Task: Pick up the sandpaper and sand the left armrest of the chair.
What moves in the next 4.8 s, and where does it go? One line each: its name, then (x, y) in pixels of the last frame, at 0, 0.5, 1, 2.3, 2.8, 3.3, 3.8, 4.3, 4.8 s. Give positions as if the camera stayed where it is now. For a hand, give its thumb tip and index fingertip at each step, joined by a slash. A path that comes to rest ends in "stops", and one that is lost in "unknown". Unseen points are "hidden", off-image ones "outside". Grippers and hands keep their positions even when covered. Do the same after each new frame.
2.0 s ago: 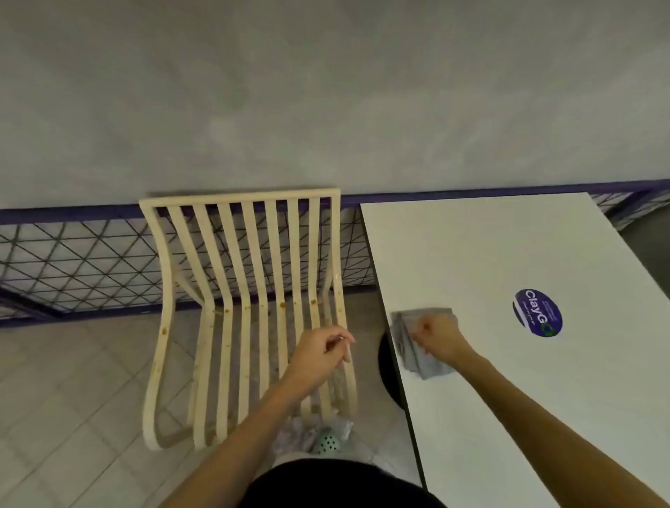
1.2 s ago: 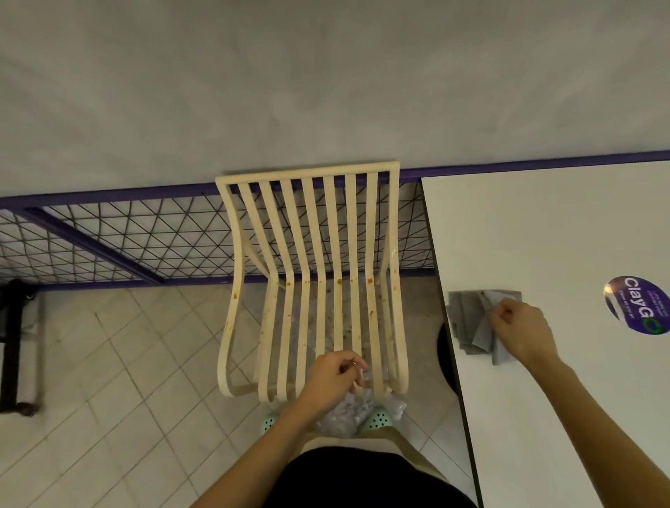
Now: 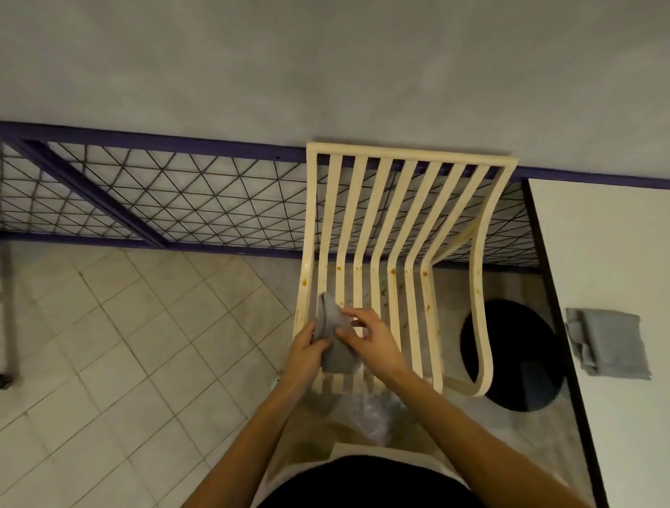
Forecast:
folded gray sandpaper sheet: (335, 335) (363, 327) (347, 368) (298, 352) (306, 350) (300, 320) (305, 312) (300, 300) (298, 294)
left hand: (331, 335)/(332, 317) (319, 330)/(323, 320) (305, 347)/(300, 343) (301, 366)/(301, 370) (298, 339)/(299, 342) (301, 328)/(301, 332) (302, 316)/(302, 320) (292, 313)/(299, 320) (283, 313)/(294, 319)
right hand: (338, 328)/(339, 312) (367, 325)/(361, 321) (351, 358)/(343, 354) (305, 354)/(294, 351) (294, 340)/(288, 335) (301, 318)/(290, 309) (305, 307)/(288, 296) (304, 305)/(289, 294) (293, 301)/(285, 294)

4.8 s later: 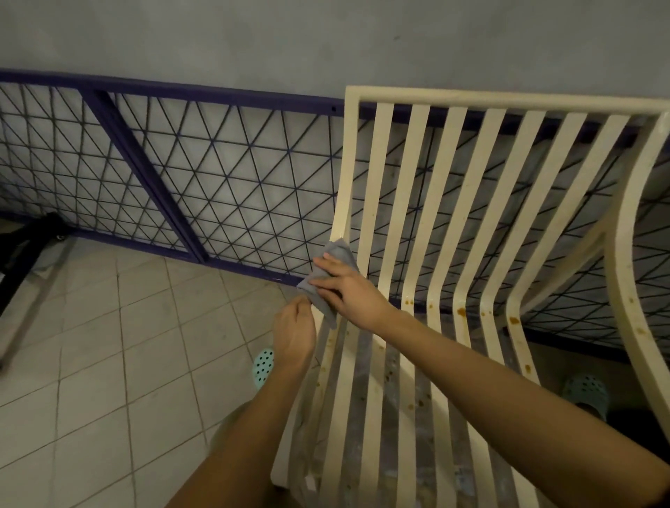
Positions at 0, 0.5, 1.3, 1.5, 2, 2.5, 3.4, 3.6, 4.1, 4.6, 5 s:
folded gray sandpaper sheet: (328, 277) (325, 269) (323, 280) (320, 295) (319, 300) (308, 353) (316, 305) (310, 326) (303, 373) (322, 310) (327, 270)
left hand: (299, 300)/(314, 313) (300, 288)/(317, 296) (296, 286)/(312, 292) (293, 285)/(310, 294) (289, 285)/(304, 292) (274, 308)/(300, 312) (286, 316)/(297, 304) (281, 320)/(292, 309) (283, 306)/(309, 314) (292, 271)/(318, 285) (306, 273)/(320, 274)
right hand: (318, 289)/(309, 279) (314, 274)/(328, 237) (322, 260)/(319, 269) (313, 286)/(319, 282) (310, 287)/(315, 292) (294, 345)/(299, 341) (307, 285)/(311, 292) (300, 308)/(304, 313) (291, 353)/(292, 354) (313, 288)/(308, 298) (319, 253)/(318, 262)

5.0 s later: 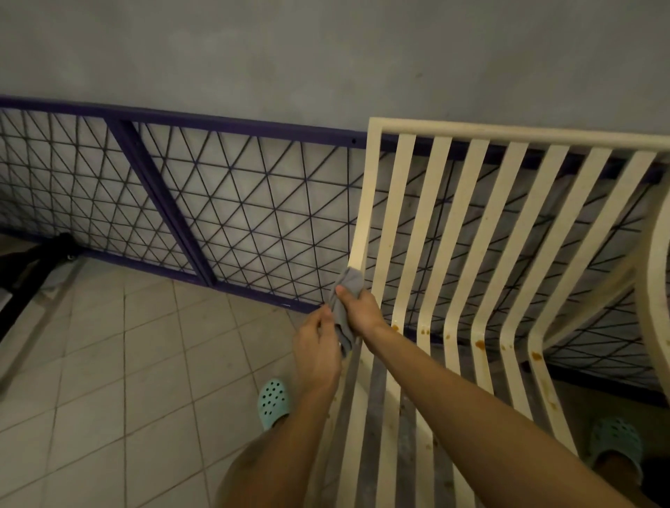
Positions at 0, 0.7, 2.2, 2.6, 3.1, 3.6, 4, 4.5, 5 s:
folded gray sandpaper sheet: (345, 304) (337, 378) (347, 319) (345, 296) (357, 295) (362, 247) (348, 292) (340, 353) (325, 407)
left hand: (326, 309)/(341, 310) (310, 305)/(331, 310) (322, 308)/(323, 308) (315, 310)/(332, 310) (323, 310)/(328, 298) (320, 307)/(337, 309) (317, 307)/(331, 308) (293, 316)/(316, 322) (290, 403)/(307, 392)
right hand: (338, 286)/(336, 294) (332, 372)/(324, 385) (336, 297)/(340, 308) (345, 280)/(346, 285) (348, 319)/(331, 290) (352, 265)/(341, 243) (334, 309)/(332, 281) (317, 376)/(310, 344) (306, 438)/(293, 401)

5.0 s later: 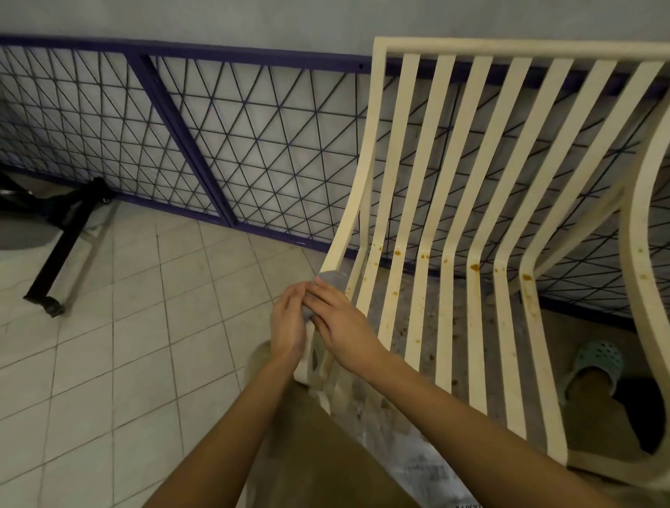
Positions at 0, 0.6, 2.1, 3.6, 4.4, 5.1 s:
folded gray sandpaper sheet: (327, 290) (341, 294) (342, 232) (341, 243) (340, 260) (340, 254)
left hand: (300, 291)/(314, 286) (286, 279)/(307, 283) (311, 246)/(316, 248) (314, 246)/(324, 248) (322, 254)/(327, 246) (316, 249)/(319, 242)
right hand: (312, 310)/(301, 285) (340, 283)/(331, 267) (318, 248)/(317, 253) (332, 263)/(323, 244) (314, 297)/(312, 265) (309, 288)/(312, 257)

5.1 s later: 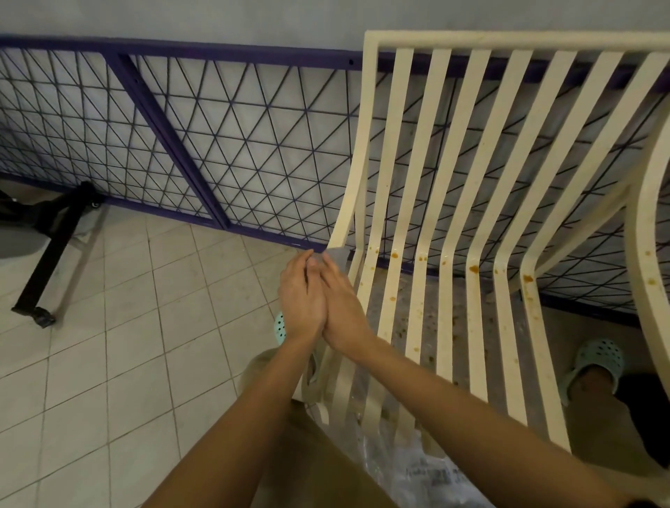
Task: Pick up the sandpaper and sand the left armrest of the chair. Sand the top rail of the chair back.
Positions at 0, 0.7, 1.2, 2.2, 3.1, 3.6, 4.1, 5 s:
folded gray sandpaper sheet: (334, 262) (330, 259) (333, 258) (341, 237) (366, 133) (384, 50) outside hidden
left hand: (309, 259)/(312, 250) (305, 258)/(311, 250) (305, 258)/(316, 252) (316, 240)/(325, 238) (343, 141)/(342, 139) (352, 51)/(355, 51) outside outside/(399, 11)
right hand: (303, 299)/(304, 266) (318, 292)/(308, 269) (317, 288)/(308, 270) (324, 266)/(315, 249) (363, 162)/(344, 146) (380, 86)/(364, 75) outside (391, 21)/(399, 29)

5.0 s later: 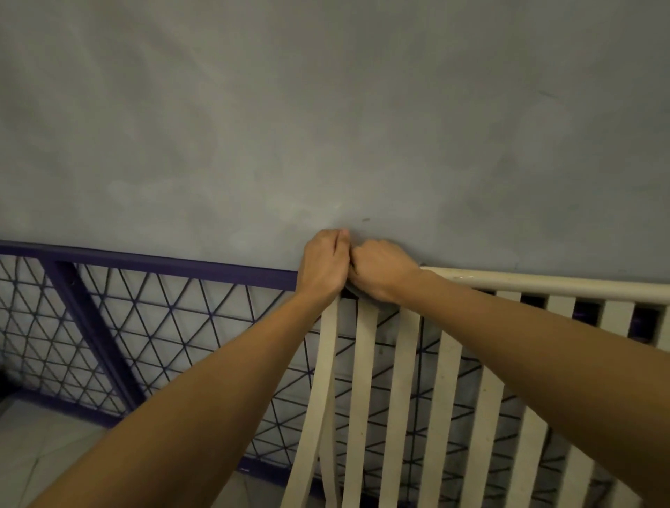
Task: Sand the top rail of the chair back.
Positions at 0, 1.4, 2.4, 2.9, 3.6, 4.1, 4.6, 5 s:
folded gray sandpaper sheet: hidden (435, 270) (399, 275) (470, 287) (447, 280) (419, 281) (468, 283) (472, 287)
left hand: (340, 227)/(349, 248) (366, 235)/(371, 260) (379, 242)/(374, 279) (368, 262)/(369, 280) (374, 241)/(377, 276) (381, 243)/(375, 269) (398, 254)/(395, 275) (430, 256)/(435, 279)
right hand: (341, 258)/(351, 262) (371, 263)/(375, 261) (398, 258)/(404, 267) (435, 259)/(438, 263) (387, 267)/(393, 275) (403, 273)/(407, 265) (457, 253)/(470, 278) (464, 257)/(465, 266)

